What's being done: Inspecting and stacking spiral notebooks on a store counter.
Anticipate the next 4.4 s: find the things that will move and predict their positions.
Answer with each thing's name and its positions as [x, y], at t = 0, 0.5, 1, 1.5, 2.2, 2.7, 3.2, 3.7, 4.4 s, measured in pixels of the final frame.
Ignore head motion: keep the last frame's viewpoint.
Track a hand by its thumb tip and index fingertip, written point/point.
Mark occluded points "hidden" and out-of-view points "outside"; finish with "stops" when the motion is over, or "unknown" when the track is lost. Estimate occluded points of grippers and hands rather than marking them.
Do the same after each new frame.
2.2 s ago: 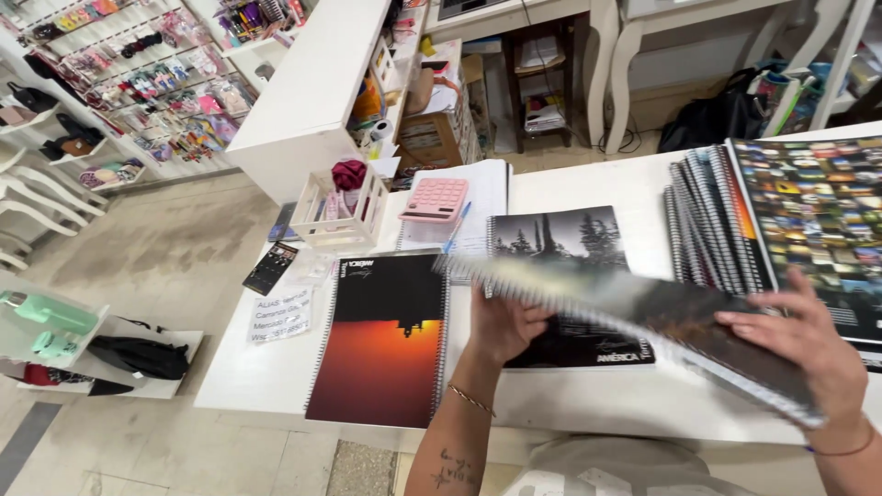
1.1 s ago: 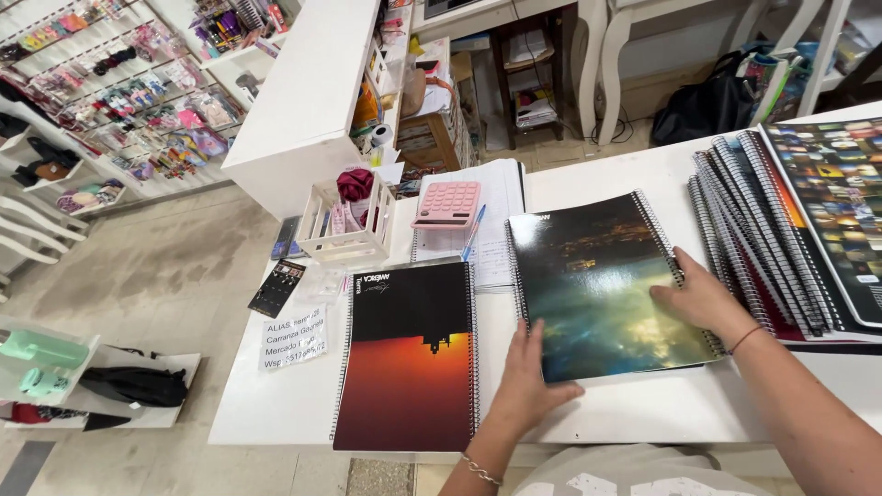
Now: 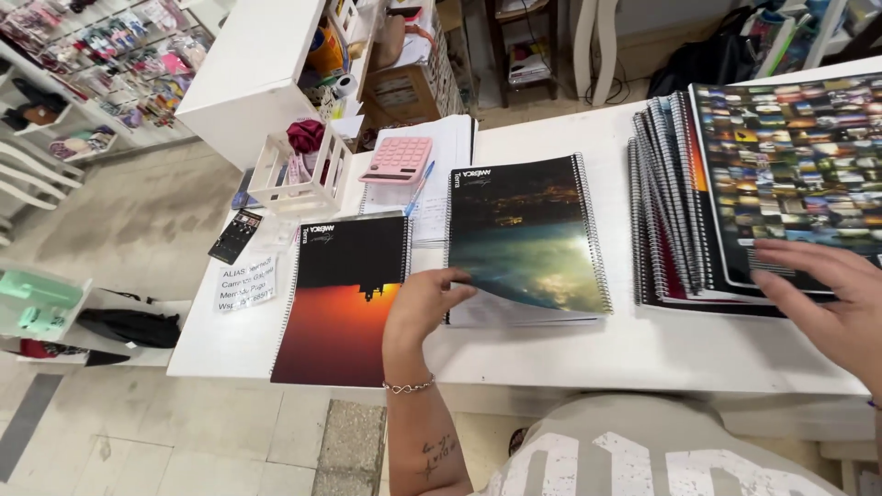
teal and dark landscape spiral notebook: [524, 237] [520, 235] [528, 244] [551, 262] [545, 263] [545, 263] [545, 263] [545, 263] hidden
yellow and brown landscape notebook with collage back: [799, 179] [799, 179] [799, 179] [799, 179] [850, 174] [854, 208] [559, 194] [489, 199] [547, 261]
left hand: [472, 291]/[469, 283] [482, 311]/[464, 288] [469, 276]/[444, 262] [483, 267]/[473, 252] [566, 263]/[548, 238] [641, 300]/[630, 285] [508, 278]/[489, 255] [438, 250]/[424, 230] [495, 241]/[470, 231]
right hand: [760, 274]/[760, 252] [580, 283]/[607, 239] [587, 276]/[607, 238] [679, 292]/[675, 259] [790, 268]/[789, 262] outside [699, 243]/[715, 233] [618, 251]/[615, 225] [608, 328]/[635, 296]

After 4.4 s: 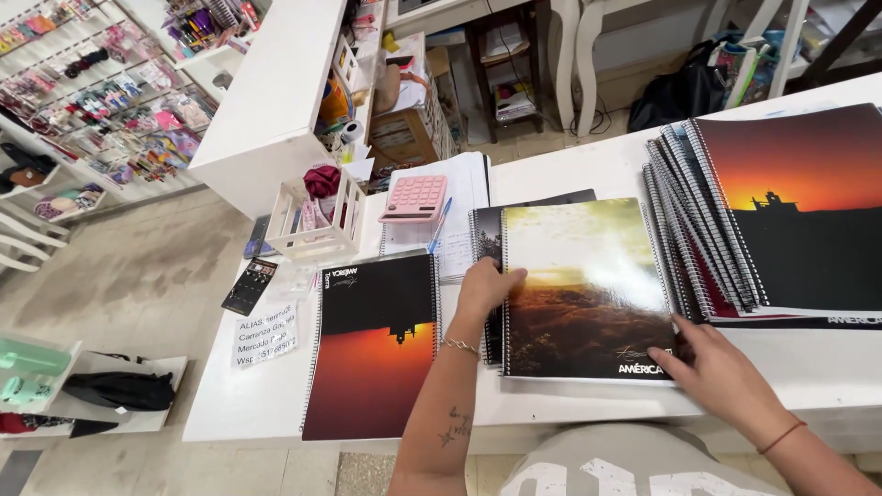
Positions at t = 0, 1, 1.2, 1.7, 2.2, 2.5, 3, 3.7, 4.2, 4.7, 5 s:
teal and dark landscape spiral notebook: hidden [615, 222] [694, 240] outside outside hidden outside outside outside outside outside
yellow and brown landscape notebook with collage back: [584, 289] [612, 256] [695, 287] outside outside hidden hidden outside outside outside outside
left hand: [525, 273]/[495, 265] [530, 270]/[528, 253] [593, 296]/[594, 273] outside outside unknown
right hand: [655, 354]/[674, 318] [661, 313]/[673, 282] [756, 370]/[759, 337] outside outside outside outside outside outside outside outside

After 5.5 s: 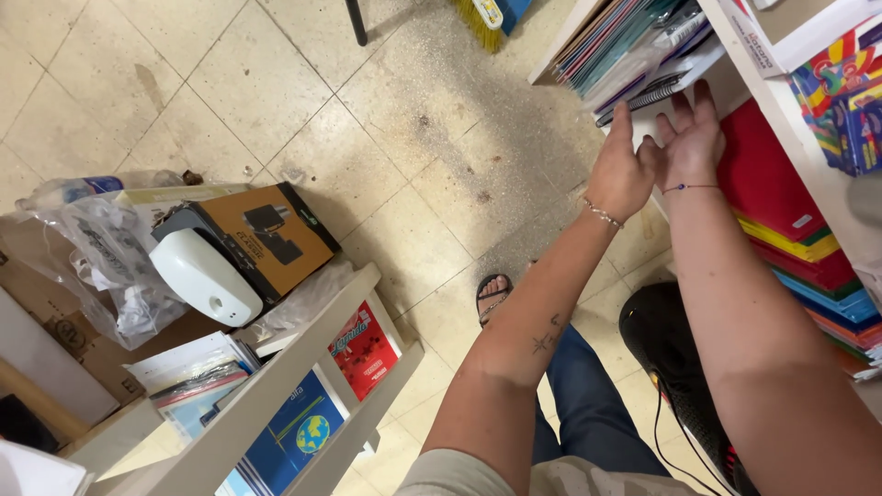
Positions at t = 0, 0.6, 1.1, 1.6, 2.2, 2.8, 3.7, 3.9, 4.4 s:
left hand: [647, 141]/[623, 105] [462, 455]/[467, 428] unknown
right hand: [707, 96]/[699, 78] [545, 400]/[520, 366] outside outside outside outside outside outside outside

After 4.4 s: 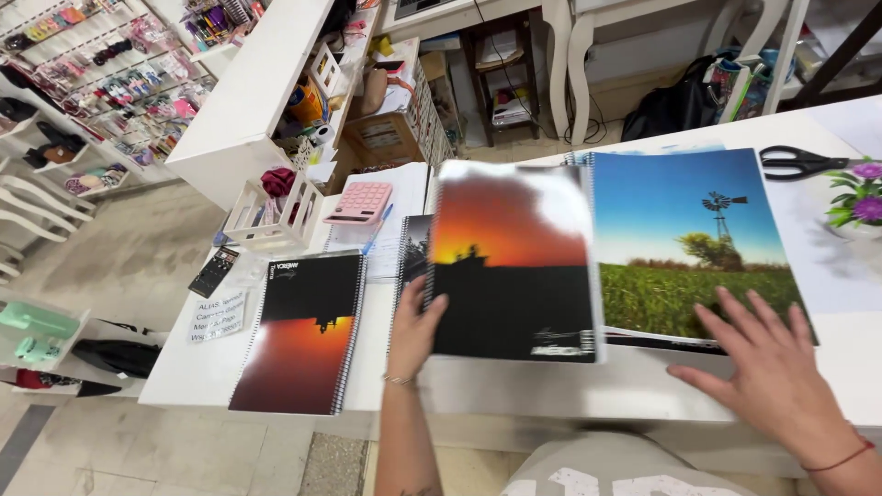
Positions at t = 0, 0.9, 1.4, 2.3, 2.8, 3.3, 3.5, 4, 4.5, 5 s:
orange sunset spiral notebook: [513, 262] [457, 289] [457, 289] [457, 289] [457, 289] [457, 289] [457, 289] [484, 280] [341, 232] [423, 250]
windmill spiral notebook: [696, 245] [697, 240] [699, 244] hidden hidden [545, 215] [525, 227] [543, 222] [560, 218] [518, 267]
left hand: [442, 299]/[427, 279] [678, 320]/[677, 306] [673, 329]/[681, 310] [646, 334]/[630, 293] [506, 257]/[525, 239] [493, 311]/[486, 307] [483, 327]/[473, 340] [453, 319]/[416, 314] [305, 300]/[290, 281] [366, 300]/[358, 281]
right hand: [675, 378]/[696, 308] [820, 341]/[832, 309] [851, 330]/[828, 312] unknown

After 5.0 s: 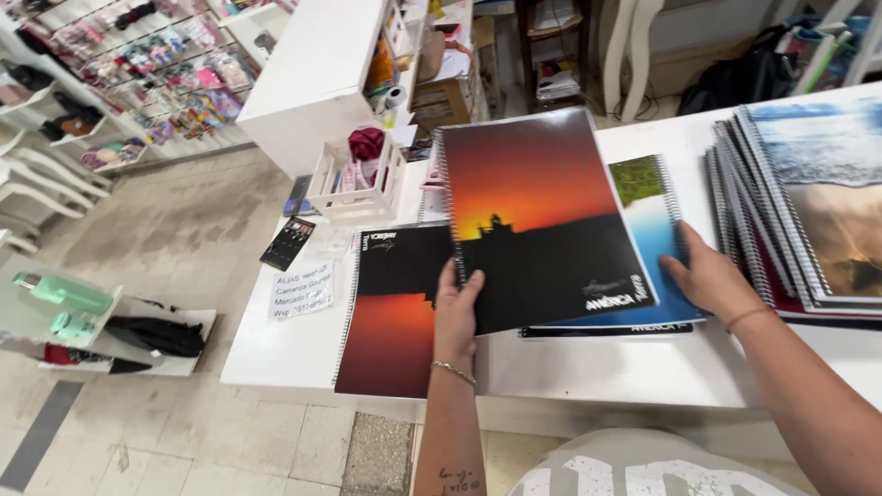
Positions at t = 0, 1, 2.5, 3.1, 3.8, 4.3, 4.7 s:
orange sunset spiral notebook: [544, 220] [529, 254] stops
windmill spiral notebook: [650, 241] [603, 166] stops
beach waves spiral notebook: [827, 193] outside [795, 194] [608, 254] [585, 258] stops
desert sun spiral notebook: hidden hidden outside outside outside outside [822, 268]
left hand: [478, 274]/[463, 254] outside/[855, 284] [679, 292]/[648, 265] [619, 285]/[599, 267] [877, 265]/[855, 254] outside [702, 292]/[693, 279]
right hand: [664, 259]/[680, 221] outside outside outside outside outside unknown

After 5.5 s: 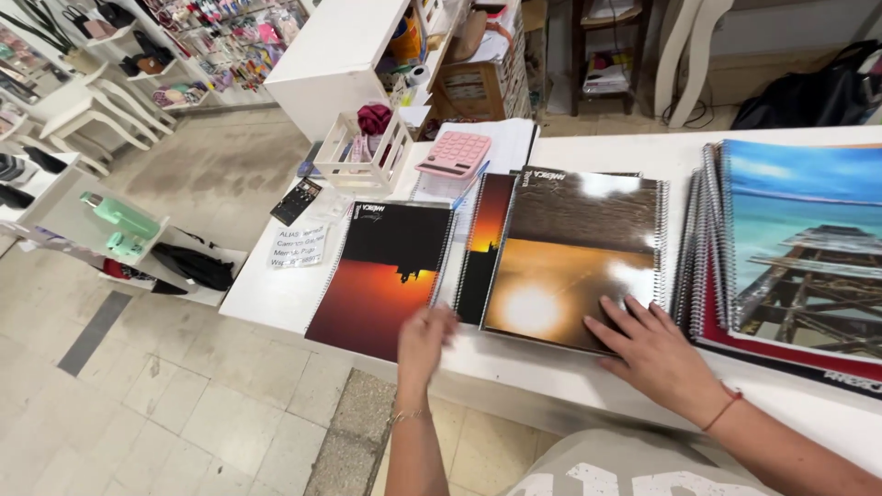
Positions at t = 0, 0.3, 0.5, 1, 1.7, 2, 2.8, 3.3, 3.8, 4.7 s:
orange sunset spiral notebook: [482, 248] [485, 250] [492, 244] [431, 146] [586, 268] stops
turquoise sea and pier spiral notebook: [813, 245] [813, 245] [813, 245] [813, 245] [813, 245] outside outside outside outside outside
left hand: [443, 308]/[454, 328] [479, 281]/[456, 284] [475, 267]/[467, 267] [397, 240]/[373, 210] [580, 280]/[565, 259] [861, 366]/[837, 324] [847, 341]/[826, 306] [857, 332]/[867, 316] [852, 346]/[878, 311] [839, 306]/[875, 303]
right hand: [601, 364]/[590, 322] [606, 376]/[606, 322] [613, 370]/[602, 323] [604, 371]/[603, 322] outside outside outside outside outside outside

